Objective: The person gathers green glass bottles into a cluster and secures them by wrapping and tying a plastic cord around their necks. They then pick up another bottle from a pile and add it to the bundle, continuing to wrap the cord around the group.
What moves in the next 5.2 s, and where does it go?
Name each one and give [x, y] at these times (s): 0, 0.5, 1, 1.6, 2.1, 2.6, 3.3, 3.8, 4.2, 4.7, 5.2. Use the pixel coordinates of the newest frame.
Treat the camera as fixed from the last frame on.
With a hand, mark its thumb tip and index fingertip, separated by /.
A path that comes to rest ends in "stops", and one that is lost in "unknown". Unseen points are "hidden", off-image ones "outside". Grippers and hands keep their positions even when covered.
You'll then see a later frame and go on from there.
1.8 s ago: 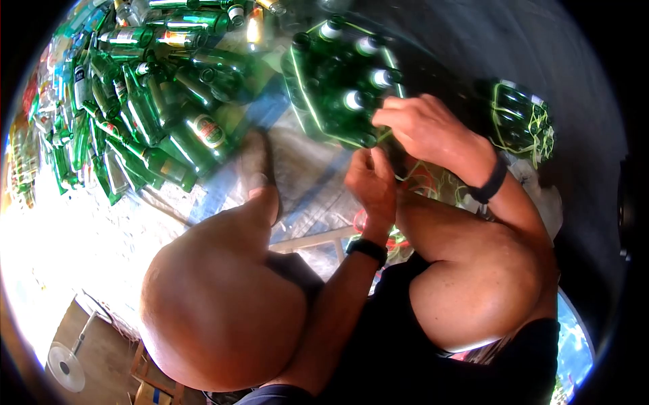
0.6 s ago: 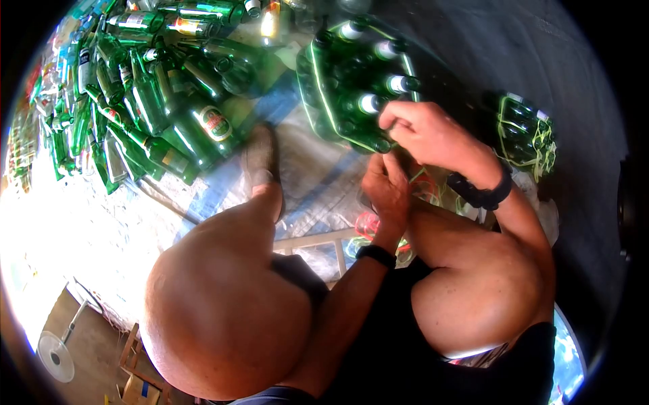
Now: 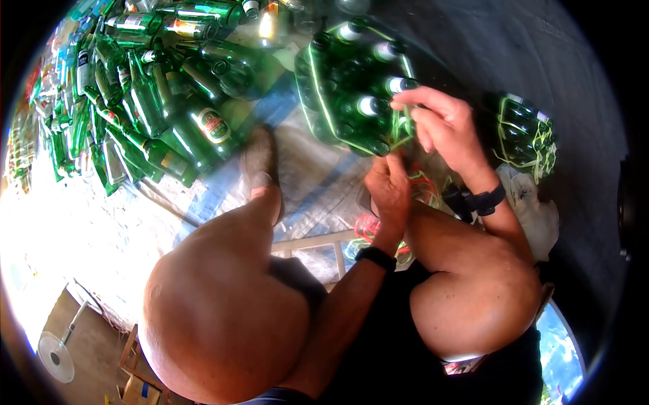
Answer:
light green plastic cord: [398, 142] [397, 142] [394, 143] [389, 146] [389, 150] [390, 146] [389, 150] [389, 143] [392, 131] [381, 128] [381, 130]
left hand: [393, 145]/[405, 150] [395, 144]/[408, 151] [395, 143]/[409, 151] [397, 142]/[409, 158] [396, 148]/[408, 159] [390, 157]/[401, 162] [390, 163]/[393, 163] [394, 159]/[386, 170] [393, 139]/[380, 144] [363, 119]/[350, 126] [359, 138]/[351, 138]
right hand: [419, 112]/[400, 100] [406, 109]/[393, 97] [396, 111]/[385, 87] [390, 114]/[370, 91] [387, 107]/[369, 92] [403, 130]/[370, 97] [408, 129]/[375, 100] [406, 129]/[377, 101] [398, 130]/[377, 108] [396, 127]/[374, 107] [393, 129]/[372, 106]

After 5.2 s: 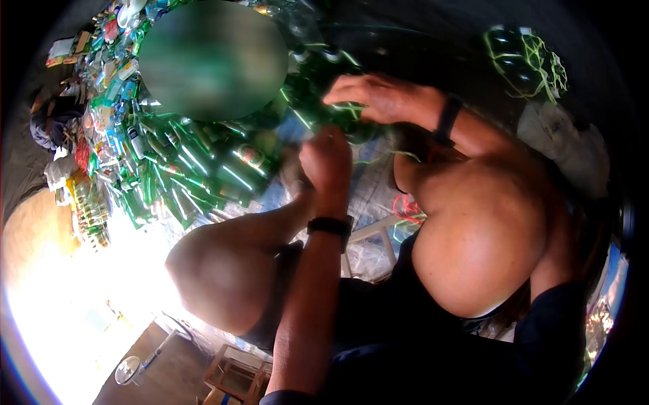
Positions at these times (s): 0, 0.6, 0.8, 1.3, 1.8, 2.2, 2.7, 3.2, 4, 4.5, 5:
bundle of green glass bottles: [322, 89] [320, 94] [319, 95] [311, 98] [316, 97] [313, 97] [301, 102] stops
light green plastic cord: [351, 113] [342, 132] [342, 134] [338, 135] [340, 133] [340, 132] [336, 130] [338, 122] [339, 119] [348, 120] [335, 127]
left hand: [335, 126]/[334, 129] [337, 136]/[339, 134] [336, 140]/[341, 137] [337, 137]/[340, 133] [336, 130]/[340, 135] [332, 130]/[336, 138] [332, 126]/[340, 135] [333, 127]/[340, 132] [335, 132]/[341, 130] [334, 134]/[341, 133] [329, 138]/[332, 137]
right hand: [361, 109]/[329, 100] [363, 110]/[328, 99] [365, 109]/[326, 99] [346, 109]/[330, 114] [350, 116]/[336, 129] [346, 117]/[341, 123] [338, 111]/[335, 108] [345, 93]/[342, 89] [333, 80]/[338, 80] [343, 65]/[351, 68] [343, 130]/[320, 100]

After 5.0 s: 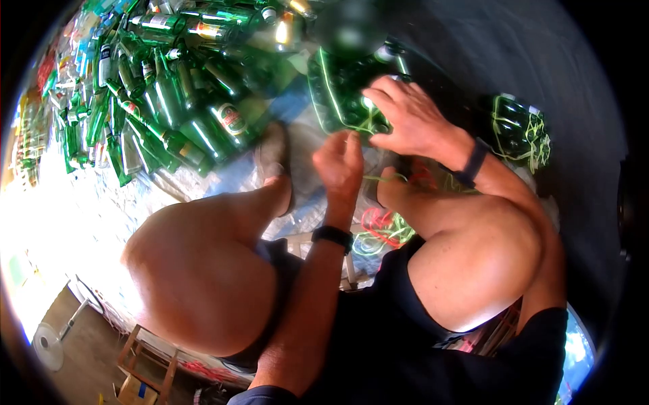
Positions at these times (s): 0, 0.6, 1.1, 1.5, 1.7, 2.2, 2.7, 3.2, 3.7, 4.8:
bundle of green glass bottles: [359, 85] [362, 88] [368, 79] [371, 78] [369, 80] [365, 81] [362, 84] [361, 82] stops
light green plastic cord: [367, 124] [363, 122] [369, 119] [360, 125] [356, 125] [352, 120] [346, 136] [339, 120] [339, 115] [353, 108]
left hand: [353, 132]/[353, 132] [347, 131]/[346, 133] [360, 114]/[354, 113] [353, 97]/[349, 97] [347, 97]/[344, 95] [345, 102]/[337, 98] [330, 109]/[327, 107] [323, 112]/[321, 113] [328, 107]/[326, 107] [340, 102]/[339, 107]
right hand: [377, 130]/[371, 93] [375, 119]/[378, 103] [379, 118]/[382, 109] [377, 120]/[380, 108] [377, 122]/[380, 108] [376, 122]/[380, 108] [374, 122]/[373, 100] [365, 113]/[354, 99] [356, 106]/[337, 103] [377, 99]/[390, 99]

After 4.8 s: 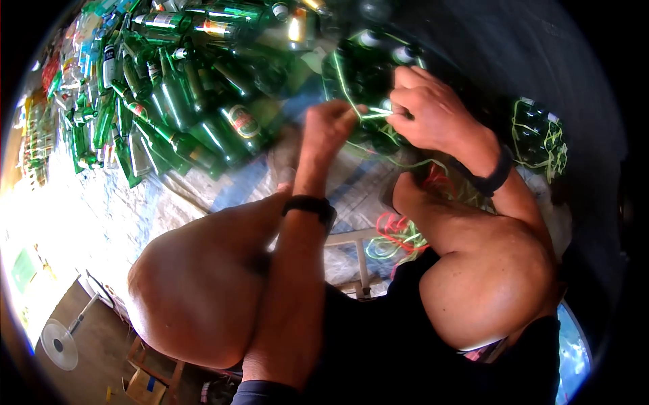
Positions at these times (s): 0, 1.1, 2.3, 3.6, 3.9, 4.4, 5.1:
light green plastic cord: [373, 115] [383, 113] [374, 112] [382, 117] [390, 131] stops
left hand: [359, 108]/[357, 112] [361, 108]/[362, 113] [348, 106]/[340, 89] [360, 118]/[354, 99] [376, 136]/[369, 120] [374, 134]/[366, 119] [368, 134]/[368, 117]
right hand: [399, 108]/[413, 109] [419, 99]/[423, 98] [425, 136]/[425, 116] [441, 114]/[439, 100] [445, 106]/[444, 93] [496, 102]/[488, 79] [540, 275]/[549, 262]

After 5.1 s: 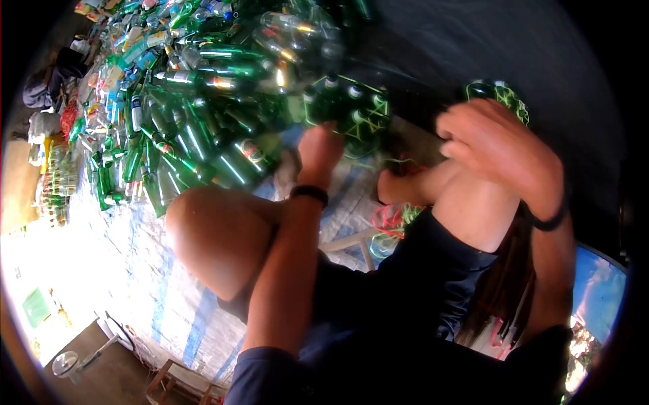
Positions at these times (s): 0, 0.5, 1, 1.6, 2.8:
left hand: [337, 131]/[335, 121] [340, 131]/[336, 120] [341, 129]/[338, 122] [342, 128]/[338, 123] [348, 113]/[342, 112]
right hand: [457, 139]/[459, 128] [402, 114]/[403, 109] [361, 123]/[362, 108] [356, 129]/[358, 104] [355, 125]/[359, 112]

